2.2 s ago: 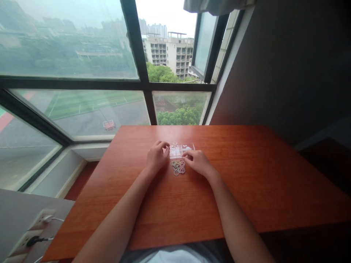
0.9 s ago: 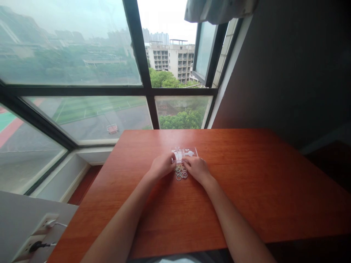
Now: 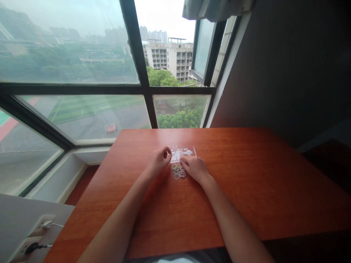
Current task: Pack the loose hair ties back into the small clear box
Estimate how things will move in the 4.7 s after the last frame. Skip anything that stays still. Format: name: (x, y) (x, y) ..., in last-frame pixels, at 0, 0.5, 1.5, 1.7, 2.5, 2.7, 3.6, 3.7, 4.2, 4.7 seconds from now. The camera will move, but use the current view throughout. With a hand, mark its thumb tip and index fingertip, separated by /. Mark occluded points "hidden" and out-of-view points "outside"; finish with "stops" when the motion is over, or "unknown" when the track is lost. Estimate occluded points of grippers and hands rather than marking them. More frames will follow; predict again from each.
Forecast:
small pink hair tie: hidden hidden (182, 167) (183, 160) (182, 157) (180, 158) hidden hidden hidden hidden
small pastel hair tie: hidden hidden hidden hidden hidden hidden hidden hidden (183, 168) (183, 156)
left hand: (170, 155)/(170, 156) (167, 151)/(168, 148) (169, 154)/(169, 152) (169, 154)/(170, 152) (179, 161)/(180, 162) (178, 160)/(179, 161) (170, 153)/(171, 152) (170, 154)/(171, 152) (169, 154)/(171, 153) (175, 157)/(176, 157)
right hand: (182, 161)/(181, 162) (183, 160)/(181, 157) (185, 169)/(182, 169) (185, 163)/(183, 163) (185, 159)/(183, 159) (186, 159)/(184, 159) (185, 164)/(184, 165) (185, 166)/(183, 167) (186, 168)/(184, 168) (187, 160)/(186, 160)

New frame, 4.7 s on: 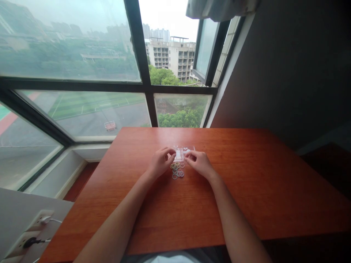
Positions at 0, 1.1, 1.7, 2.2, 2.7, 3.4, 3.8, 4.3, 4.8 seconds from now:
small pastel hair tie: (183, 156) (170, 150) hidden hidden hidden hidden hidden hidden hidden
small pink hair tie: hidden hidden hidden (182, 168) (182, 169) (182, 157) (183, 157) (175, 154) (171, 151)
left hand: (174, 155)/(175, 156) (169, 150)/(170, 149) (169, 150)/(171, 149) (169, 151)/(171, 151) (169, 152)/(172, 151) (180, 157)/(180, 160) (182, 159)/(182, 162) (175, 155)/(175, 156) (169, 150)/(169, 149)
right hand: (186, 159)/(185, 159) (184, 159)/(183, 160) (184, 166)/(182, 167) (185, 168)/(183, 169) (185, 169)/(183, 169) (185, 161)/(184, 162) stops

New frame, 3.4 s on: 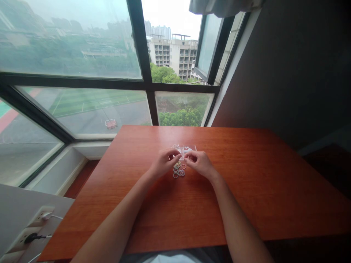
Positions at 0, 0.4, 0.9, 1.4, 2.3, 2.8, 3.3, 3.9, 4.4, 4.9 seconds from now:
small pink hair tie: (183, 156) (184, 156) (176, 153) (171, 150) hidden hidden hidden hidden hidden hidden
small lilac hair tie: hidden hidden hidden hidden (181, 172) (181, 171) (185, 154) stops
left hand: (181, 156)/(181, 159) (183, 158)/(183, 161) (175, 154)/(176, 155) (169, 148)/(170, 147) (170, 151)/(172, 150) (171, 151)/(173, 151) (174, 152)/(176, 152) (180, 158)/(181, 159) stops
right hand: (186, 160)/(185, 160) (185, 159)/(184, 159) (185, 158)/(183, 158) (186, 160)/(184, 160) (186, 168)/(183, 169) (185, 171)/(182, 172) (187, 158)/(186, 158) stops

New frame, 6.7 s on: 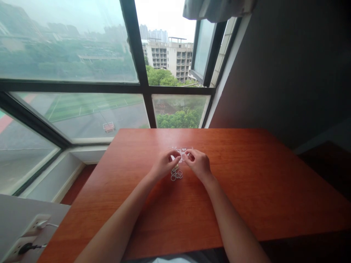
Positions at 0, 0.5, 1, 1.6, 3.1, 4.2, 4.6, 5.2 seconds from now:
small pink hair tie: (183, 156) (181, 156) (176, 150) hidden hidden hidden hidden hidden
small purple hair tie: hidden hidden hidden hidden (180, 166) (178, 153) (179, 154) hidden
left hand: (179, 157)/(181, 159) (178, 158)/(179, 159) (175, 151)/(177, 149) (171, 153)/(174, 152) (173, 156)/(175, 156) (172, 152)/(173, 153) (175, 151)/(176, 149) (171, 153)/(173, 152)
right hand: (186, 155)/(185, 156) (185, 156)/(184, 156) (185, 157)/(183, 154) (182, 165)/(179, 165) (182, 166)/(181, 167) (185, 157)/(185, 157) (184, 160)/(183, 160) (182, 171)/(179, 171)

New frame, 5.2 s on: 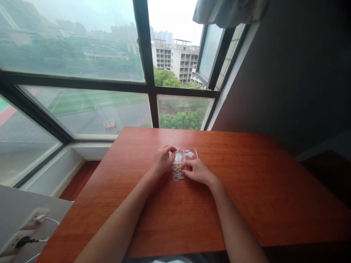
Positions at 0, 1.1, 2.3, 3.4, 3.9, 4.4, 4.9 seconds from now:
small lilac hair tie: (182, 172) (184, 157) (182, 154) (177, 153) hidden hidden hidden
left hand: (174, 153)/(177, 152) (182, 156)/(182, 158) (177, 153)/(178, 154) (173, 153)/(175, 153) (170, 154)/(172, 154) (172, 156)/(173, 156) (172, 156)/(174, 157)
right hand: (185, 172)/(182, 172) (188, 160)/(188, 161) (189, 158)/(188, 158) (186, 162)/(185, 162) (183, 170)/(181, 170) (184, 166)/(182, 167) (184, 166)/(182, 167)

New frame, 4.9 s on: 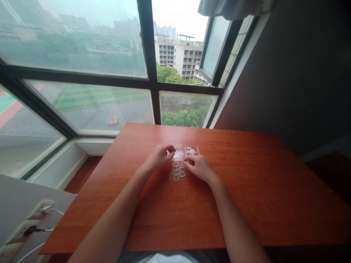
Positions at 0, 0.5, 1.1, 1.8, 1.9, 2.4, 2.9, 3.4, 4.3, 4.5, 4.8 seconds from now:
small light blue hair tie: hidden hidden hidden hidden hidden (183, 176) (182, 176) (184, 154) (177, 155) stops
left hand: (173, 153)/(175, 154) (174, 154)/(176, 154) (174, 154)/(176, 154) (174, 154)/(176, 155) (174, 154)/(176, 154) (174, 154)/(176, 155) (174, 155)/(176, 155) (182, 155)/(181, 157) (172, 152)/(174, 152) stops
right hand: (185, 163)/(183, 164) (186, 163)/(184, 163) (183, 175)/(182, 175) (188, 168)/(184, 167) (187, 169)/(184, 169) (185, 171)/(182, 172) (184, 176)/(181, 177) (188, 157)/(188, 157) (183, 166)/(181, 166) (179, 175)/(176, 174) (181, 174)/(178, 175)

